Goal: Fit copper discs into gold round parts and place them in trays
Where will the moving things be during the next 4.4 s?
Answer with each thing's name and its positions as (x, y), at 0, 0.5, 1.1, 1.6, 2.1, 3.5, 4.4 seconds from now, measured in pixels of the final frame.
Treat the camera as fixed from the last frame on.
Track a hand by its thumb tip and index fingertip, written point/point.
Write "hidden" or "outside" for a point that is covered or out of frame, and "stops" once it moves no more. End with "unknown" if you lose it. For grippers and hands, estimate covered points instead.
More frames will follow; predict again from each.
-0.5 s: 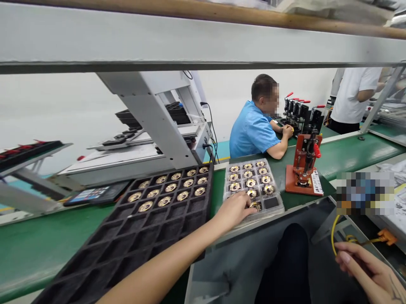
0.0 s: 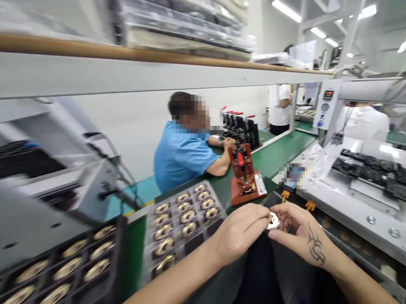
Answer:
gold round part: (273, 221) outside outside outside outside stops
gold round part: hidden outside outside (401, 145) (364, 174) (356, 266) (361, 249)
left hand: (267, 226)/(275, 227) (405, 181)/(403, 172) outside outside/(405, 147) (369, 182)/(362, 172) (355, 277)/(364, 270) (357, 260)/(368, 253)
right hand: (267, 236)/(267, 214) outside outside outside outside (387, 269)/(378, 256) (384, 274)/(371, 265)

